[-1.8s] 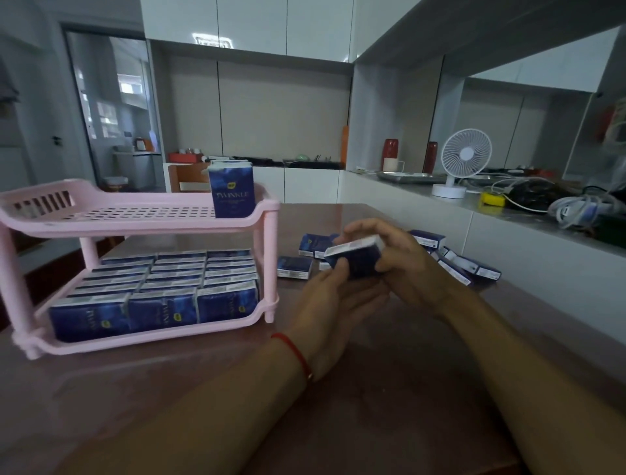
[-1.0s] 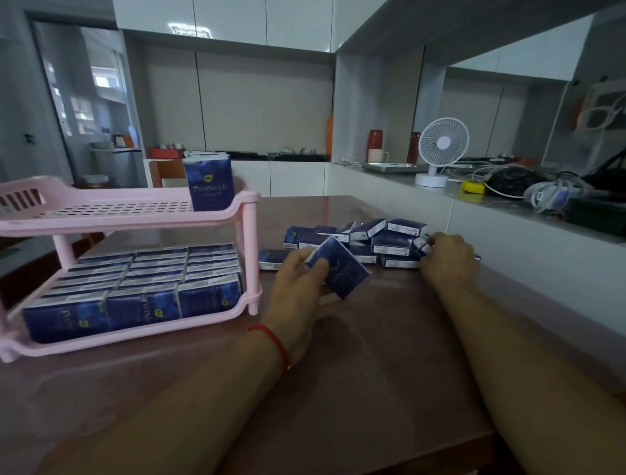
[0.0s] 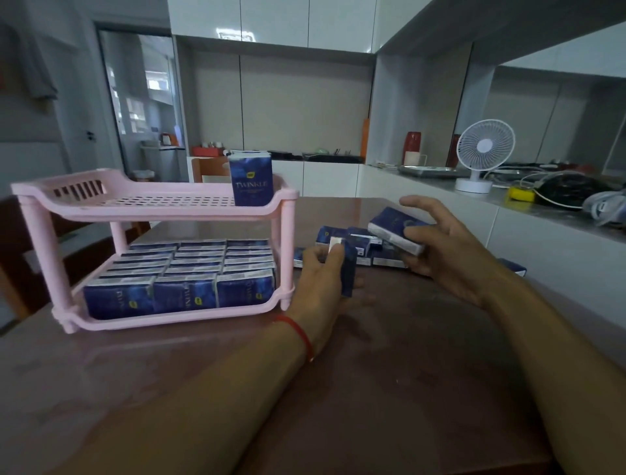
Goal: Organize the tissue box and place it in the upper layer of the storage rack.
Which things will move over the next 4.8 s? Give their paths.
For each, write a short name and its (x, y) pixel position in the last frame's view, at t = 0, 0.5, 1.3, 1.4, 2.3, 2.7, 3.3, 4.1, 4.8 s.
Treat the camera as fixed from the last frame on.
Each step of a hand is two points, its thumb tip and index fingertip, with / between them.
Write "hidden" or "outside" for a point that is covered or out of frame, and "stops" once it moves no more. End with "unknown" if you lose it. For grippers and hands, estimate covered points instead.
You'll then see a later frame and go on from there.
blue tissue pack: (344, 265) (345, 268) (355, 267) (354, 263) (245, 163) (247, 166) (249, 165) hidden hidden
blue tissue pack: (399, 230) (366, 274) (367, 284) (367, 284) (245, 179) (247, 182) (250, 182) (248, 184) (257, 188)
left hand: (342, 243)/(343, 250) (360, 261)/(348, 250) (372, 286)/(355, 252) (373, 286)/(358, 248) (250, 189)/(254, 146) (238, 187)/(241, 168) (264, 179)/(244, 132) (285, 116)/(280, 136) (230, 108)/(261, 142)
right hand: (402, 231)/(395, 210) (373, 248)/(367, 269) (384, 228)/(361, 246) (396, 217)/(363, 244) (361, 257)/(349, 281) (360, 259)/(349, 284) (357, 260)/(348, 288) (353, 257)/(339, 280) (277, 84)/(268, 133)

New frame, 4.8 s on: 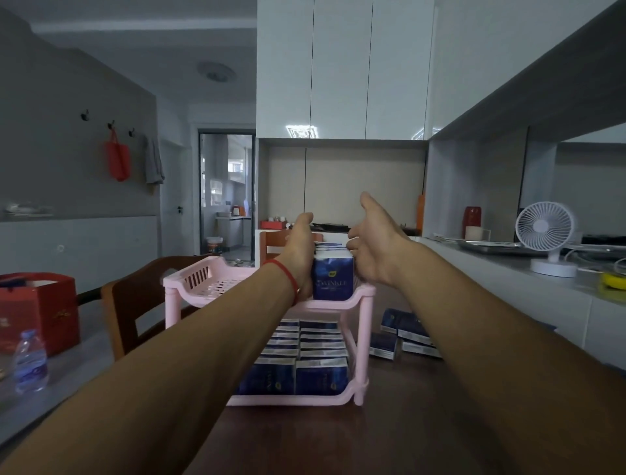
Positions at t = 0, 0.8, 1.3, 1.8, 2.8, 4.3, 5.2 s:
blue tissue pack: (517, 353) (517, 353) (517, 353) (517, 353) (445, 386) (443, 380) (360, 362)
blue tissue pack: hidden hidden hidden hidden (521, 372) (462, 405) (363, 396)
left hand: (316, 213)/(338, 237) (319, 212)/(333, 239) (318, 208)/(320, 224) (469, 429)/(462, 391) (448, 381)/(449, 367) (466, 415)/(443, 364) (367, 388)/(364, 345)
right hand: (357, 197)/(344, 230) (363, 201)/(343, 229) (494, 316)/(477, 328) (520, 379)/(528, 346) (526, 366)/(497, 350) (473, 386)/(456, 345) (451, 371)/(439, 392)

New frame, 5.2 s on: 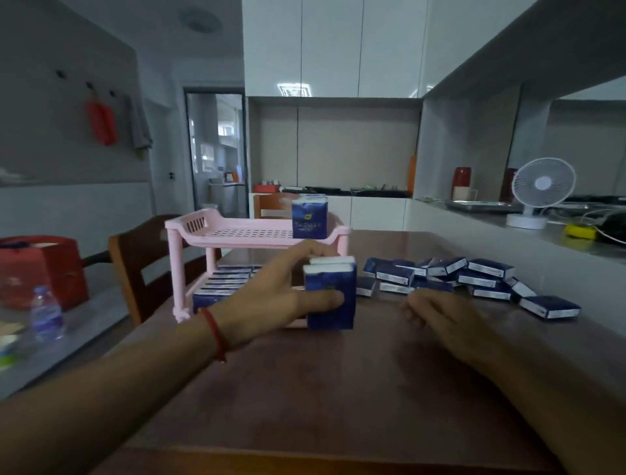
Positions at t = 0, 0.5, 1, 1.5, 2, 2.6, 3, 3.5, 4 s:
blue tissue pack: (332, 279) (261, 193) (281, 208) (284, 208) (279, 205) hidden hidden hidden hidden
blue tissue pack: (330, 296) (257, 202) (279, 213) stops
blue tissue pack: (394, 274) (394, 274) (394, 274) (394, 274) (394, 274) (394, 274) (401, 258) (381, 311) (383, 309)
left hand: (337, 298)/(336, 268) (264, 204)/(263, 179) (284, 218)/(286, 199) (285, 224)/(285, 199) (342, 296)/(350, 275) (392, 333)/(399, 316) (385, 312)/(391, 309) (389, 318)/(391, 304) (383, 316)/(389, 302)
right hand: (413, 296)/(402, 312) (348, 276)/(340, 271) (352, 276)/(344, 277) (354, 277)/(341, 283) (407, 295)/(409, 285) (396, 294)/(402, 263) (416, 264)/(408, 255) (431, 278)/(418, 273) (433, 305)/(433, 284)

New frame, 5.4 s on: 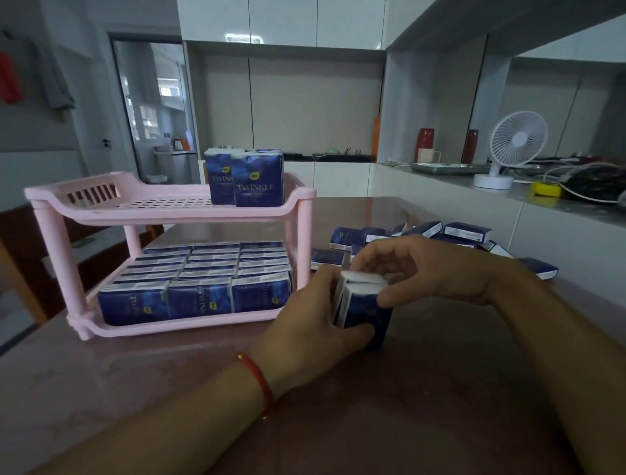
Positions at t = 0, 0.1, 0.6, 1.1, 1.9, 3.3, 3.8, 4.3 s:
blue tissue pack: (352, 299) (353, 300) (358, 293) (182, 142) (222, 168) hidden hidden hidden
blue tissue pack: (366, 315) (363, 316) (365, 311) (191, 165) (218, 182) (215, 177) stops
blue tissue pack: (328, 259) (328, 259) (328, 259) (328, 259) (328, 259) (331, 264) (363, 252) (347, 293)
left hand: (372, 328)/(356, 282) (373, 331)/(353, 285) (371, 329)/(355, 283) (192, 183)/(192, 132) (215, 203)/(214, 144) (366, 333)/(371, 329) (371, 297)/(361, 287) (357, 298)/(359, 282)
right hand: (377, 302)/(354, 272) (374, 302)/(351, 273) (368, 241)/(349, 265) (337, 240)/(322, 268) (344, 248)/(331, 280) (338, 281)/(335, 259) (368, 260)/(369, 248) (367, 274)/(362, 258)

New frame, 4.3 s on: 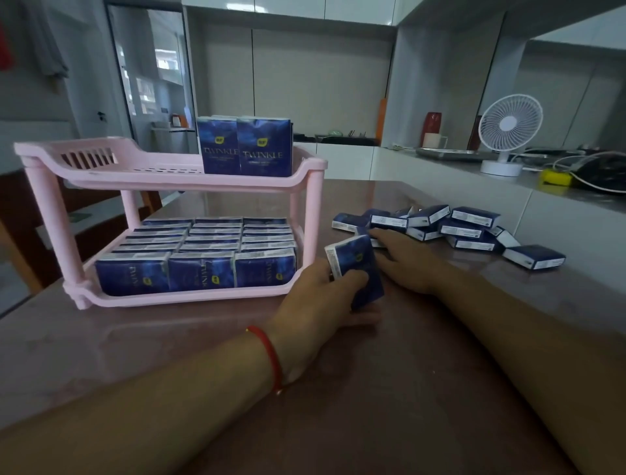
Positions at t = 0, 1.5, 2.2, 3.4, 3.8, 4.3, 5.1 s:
blue tissue pack: (355, 270) (340, 255) (282, 195) (218, 132) hidden hidden hidden
blue tissue pack: (377, 242) (368, 262) (290, 212) (216, 147) (212, 144) stops
blue tissue pack: (534, 258) (534, 258) (534, 258) (534, 258) (534, 258) (534, 258) (516, 257)
left hand: (365, 276)/(367, 260) (378, 297)/(362, 240) (291, 211)/(288, 167) (221, 163)/(214, 140) (205, 57)/(201, 118) (195, 46)/(211, 79) (441, 294)/(437, 271)
right hand: (372, 255)/(367, 238) (368, 247)/(355, 236) (391, 195)/(353, 233) (361, 230)/(352, 266) (360, 227)/(349, 258) (366, 221)/(357, 255) (509, 260)/(532, 252)

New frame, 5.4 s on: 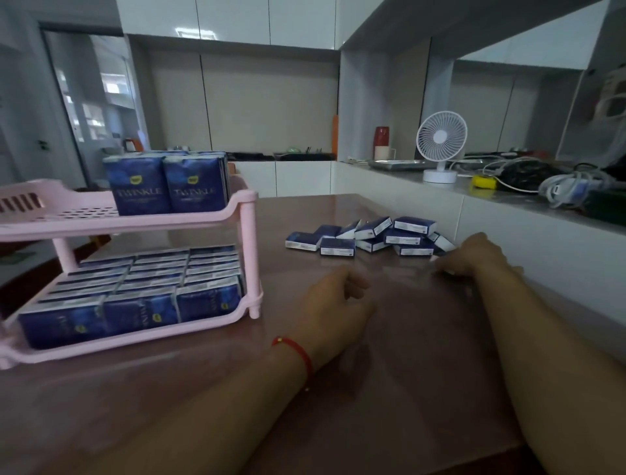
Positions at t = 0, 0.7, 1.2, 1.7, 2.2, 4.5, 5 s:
blue tissue pack: (442, 261) (309, 262) (304, 266) (311, 272) (325, 280) hidden hidden
blue tissue pack: (337, 247) (337, 247) (344, 253) (350, 234) (338, 266) hidden hidden
left hand: (371, 295)/(371, 283) (318, 263)/(320, 253) (318, 273)/(317, 260) (319, 265)/(321, 258) (348, 269)/(343, 264) unknown
right hand: (429, 262)/(470, 249) (348, 252)/(349, 242) (344, 265)/(344, 244) (364, 245)/(354, 232) (351, 252)/(329, 230) unknown

